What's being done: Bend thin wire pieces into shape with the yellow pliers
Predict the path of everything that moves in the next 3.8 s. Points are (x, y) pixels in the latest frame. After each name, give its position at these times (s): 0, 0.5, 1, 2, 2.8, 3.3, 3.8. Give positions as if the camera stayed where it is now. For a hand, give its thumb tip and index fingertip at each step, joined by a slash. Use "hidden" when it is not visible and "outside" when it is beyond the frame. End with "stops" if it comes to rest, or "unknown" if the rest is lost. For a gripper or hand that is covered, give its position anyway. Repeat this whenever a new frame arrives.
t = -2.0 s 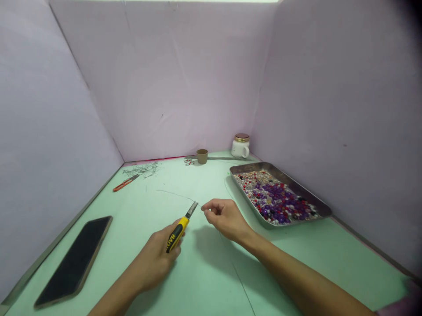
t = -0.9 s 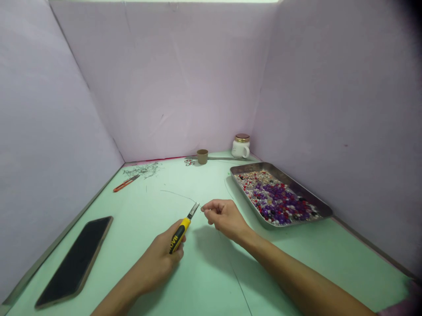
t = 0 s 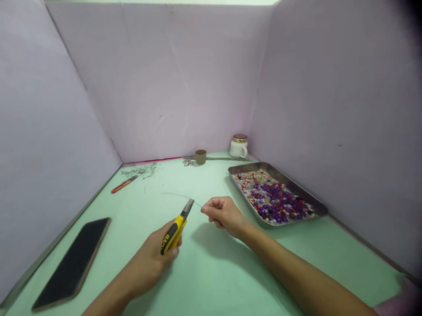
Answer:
long thin wire: (216, 222) (218, 227) (219, 225) (223, 228) (214, 224) (214, 226) (214, 228)
left hand: (181, 250)/(184, 243) (182, 256)/(186, 248) (175, 250)/(179, 246) (188, 258)/(191, 252) (176, 257)/(187, 238) (183, 255)/(187, 249) (182, 260)/(188, 251)

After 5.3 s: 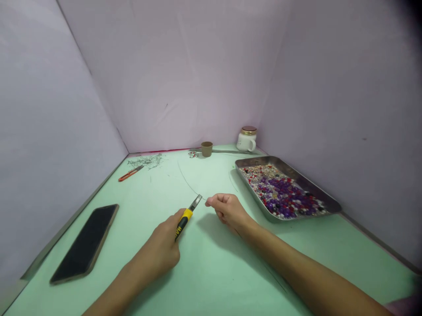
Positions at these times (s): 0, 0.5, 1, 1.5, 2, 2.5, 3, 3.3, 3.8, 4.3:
long thin wire: (220, 216) (222, 215) (227, 213) (228, 211) (230, 211) (225, 213) (223, 216) stops
left hand: (184, 238)/(194, 222) (189, 235)/(199, 221) (189, 240)/(196, 229) (191, 247)/(200, 231) (190, 241)/(194, 235) (194, 238)/(187, 239) (190, 233)/(187, 234) (187, 232)/(187, 230) (187, 235)/(184, 238) (190, 238)/(185, 236)

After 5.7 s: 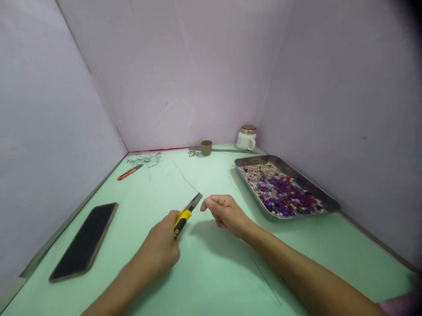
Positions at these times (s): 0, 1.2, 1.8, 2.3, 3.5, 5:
yellow and black pliers: (186, 214) (192, 226) (193, 227) (194, 222) (183, 215) (173, 204)
long thin wire: (218, 213) (228, 228) (235, 222) (232, 219) (222, 212) (223, 217)
short thin wire piece: hidden (212, 192) (228, 182) (227, 184) (217, 191) (217, 193)
left hand: (175, 238)/(183, 226) (186, 255)/(188, 248) (188, 257)/(194, 256) (193, 248)/(197, 249) (181, 229)/(187, 233) (175, 215)/(176, 221)
right hand: (205, 200)/(204, 211) (208, 198)/(207, 203) (218, 186)/(221, 189) (214, 188)/(217, 193) (207, 198)/(209, 204) (208, 204)/(209, 210)

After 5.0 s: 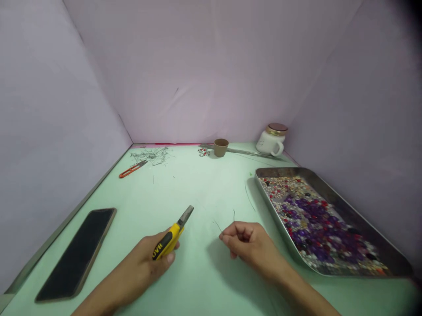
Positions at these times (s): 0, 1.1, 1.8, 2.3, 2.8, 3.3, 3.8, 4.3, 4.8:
yellow and black pliers: (176, 231) (186, 244) (181, 240) (183, 238) (166, 236) (184, 222) (182, 228) (182, 232) (186, 235)
long thin wire: (241, 262) (228, 261) (273, 244) (254, 261) (228, 284) (231, 282) (225, 300) (230, 303) (223, 295)
short thin wire piece: (234, 222) (229, 227) (249, 197) (246, 192) stops
left hand: (179, 252)/(179, 254) (188, 270)/(186, 276) (179, 263)/(186, 248) (183, 262)/(183, 265) (183, 252)/(182, 238) (199, 238)/(197, 230) (198, 245)/(194, 241) (197, 249)/(193, 248) (192, 248)/(191, 247)
right hand: (221, 238)/(222, 244) (216, 244)/(216, 250) (249, 206)/(246, 211) (244, 203)/(249, 206) (205, 242)/(207, 275) (208, 240)/(216, 274) (205, 242)/(199, 266) (202, 263)/(200, 271) (198, 257)/(203, 267)

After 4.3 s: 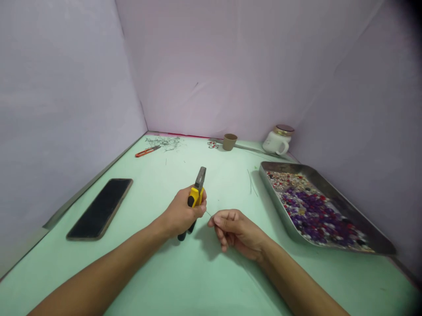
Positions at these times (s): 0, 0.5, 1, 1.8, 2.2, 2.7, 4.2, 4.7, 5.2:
yellow and black pliers: (196, 193) (199, 197) (190, 189) (184, 186) (179, 182) (178, 180) (176, 180) (173, 180) (170, 177)
long thin wire: (234, 248) (228, 243) (224, 242) (215, 224) (211, 216) (211, 214) (194, 203) (191, 198) (190, 196)
left hand: (208, 208)/(205, 206) (204, 208)/(203, 205) (202, 202)/(200, 195) (197, 196)/(194, 190) (190, 192)/(189, 184) (191, 192)/(188, 184) (191, 188)/(186, 182) (188, 184)/(185, 184) (185, 182)/(181, 178)
right hand: (212, 218)/(208, 227) (208, 215)/(211, 226) (209, 217)/(207, 224) (208, 219)/(207, 225) (210, 219)/(211, 226) (212, 221)/(215, 227) (204, 227)/(206, 231) unknown

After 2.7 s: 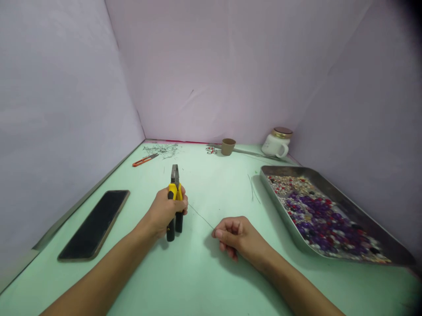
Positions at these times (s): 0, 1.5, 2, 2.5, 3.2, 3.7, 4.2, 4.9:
yellow and black pliers: (175, 191) (173, 191) (170, 191) (166, 188) (186, 190) (203, 201) (205, 223) (205, 213)
long thin wire: (211, 226) (192, 214) (190, 209) (188, 208) (231, 207) (236, 203) (232, 210) (228, 202)
left hand: (189, 204)/(185, 195) (189, 198)/(184, 192) (186, 195)/(183, 195) (182, 192)/(178, 188) (191, 205)/(194, 193) (206, 231)/(213, 215) (190, 255)/(205, 237) (193, 245)/(207, 232)
right hand: (212, 234)/(216, 241) (204, 241)/(207, 245) unknown

